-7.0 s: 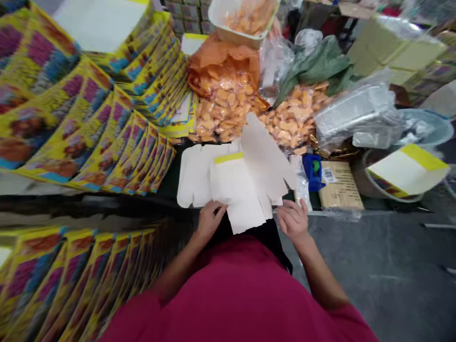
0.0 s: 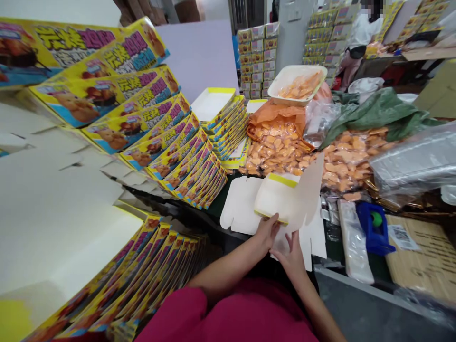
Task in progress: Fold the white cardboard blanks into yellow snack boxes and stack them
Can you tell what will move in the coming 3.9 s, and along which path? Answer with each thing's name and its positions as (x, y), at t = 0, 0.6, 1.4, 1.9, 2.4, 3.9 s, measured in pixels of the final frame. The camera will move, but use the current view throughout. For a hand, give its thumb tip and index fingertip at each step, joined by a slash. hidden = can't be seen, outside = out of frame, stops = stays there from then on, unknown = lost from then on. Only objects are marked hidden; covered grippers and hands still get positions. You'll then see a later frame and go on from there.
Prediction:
white and yellow cardboard snack box: (286, 198) (298, 205) (242, 177) (243, 182) (262, 199) (107, 196)
left hand: (279, 215)/(274, 213) (247, 208)/(252, 209) (233, 199)/(231, 190) (233, 206)/(231, 196) (242, 213)/(239, 210) outside/(39, 338)
right hand: (272, 248)/(291, 225) (319, 235)/(314, 225) (294, 245)/(284, 232) (294, 245)/(286, 232) (291, 257)/(281, 239) (166, 216)/(149, 183)

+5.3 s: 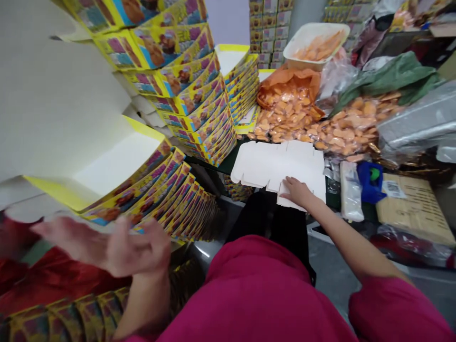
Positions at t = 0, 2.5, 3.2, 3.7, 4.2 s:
white and yellow cardboard snack box: (279, 168) (287, 169) (297, 169) (293, 167) (294, 148)
right hand: (281, 194)/(282, 181) (300, 205)/(292, 198) (304, 198)/(312, 186) (314, 195)/(323, 190) (306, 187)/(320, 183)

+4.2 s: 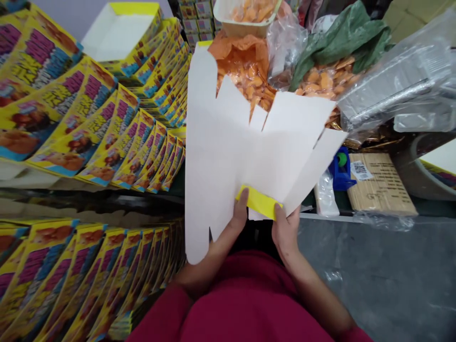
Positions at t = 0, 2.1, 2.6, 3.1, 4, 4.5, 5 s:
white and yellow cardboard snack box: (253, 157) (274, 181) (273, 167) (264, 176) (263, 182) (265, 196) (263, 192)
left hand: (246, 187)/(251, 190) (250, 197)/(246, 191) (246, 197)/(244, 185) (246, 219)/(247, 217) (246, 206)/(246, 205) (243, 235)/(246, 225) (245, 223)/(245, 220)
right hand: (277, 204)/(291, 190) (268, 217)/(272, 205) (288, 214)/(292, 204) unknown

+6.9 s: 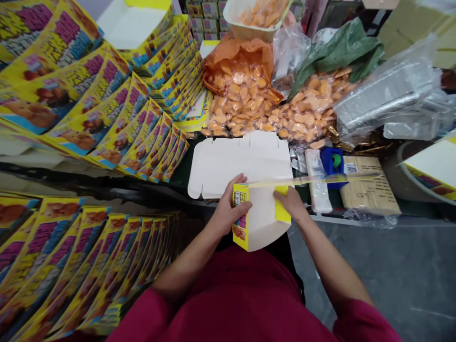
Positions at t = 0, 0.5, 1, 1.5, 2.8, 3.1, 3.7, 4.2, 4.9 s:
white and yellow cardboard snack box: (262, 209) (262, 204) (254, 201) (166, 148) outside stops
white cardboard box blank: (241, 161) (241, 161) (241, 161) (241, 161) (241, 161) (241, 161) (242, 176) (245, 178) (246, 177)
left hand: (252, 206)/(246, 178) (246, 198)/(237, 182) (221, 194)/(218, 193) (116, 250)/(144, 228) (168, 225)/(170, 218) (201, 216)/(202, 214) unknown
right hand: (273, 189)/(273, 189) (281, 199)/(279, 195) (272, 201)/(270, 185) (199, 233)/(166, 250) (231, 202)/(225, 188) (239, 198)/(234, 193) (243, 185)/(244, 193) (295, 203)/(296, 186) (285, 203)/(277, 201)

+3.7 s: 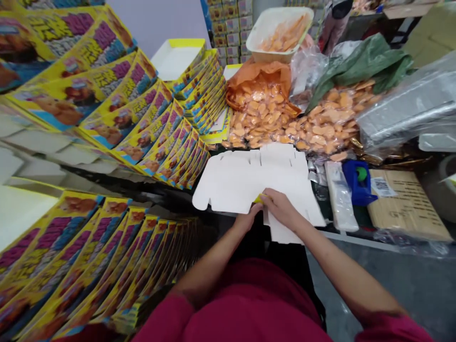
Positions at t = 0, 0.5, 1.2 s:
right hand: (260, 194)/(261, 202) (315, 216)/(316, 199) (304, 216)/(296, 213)

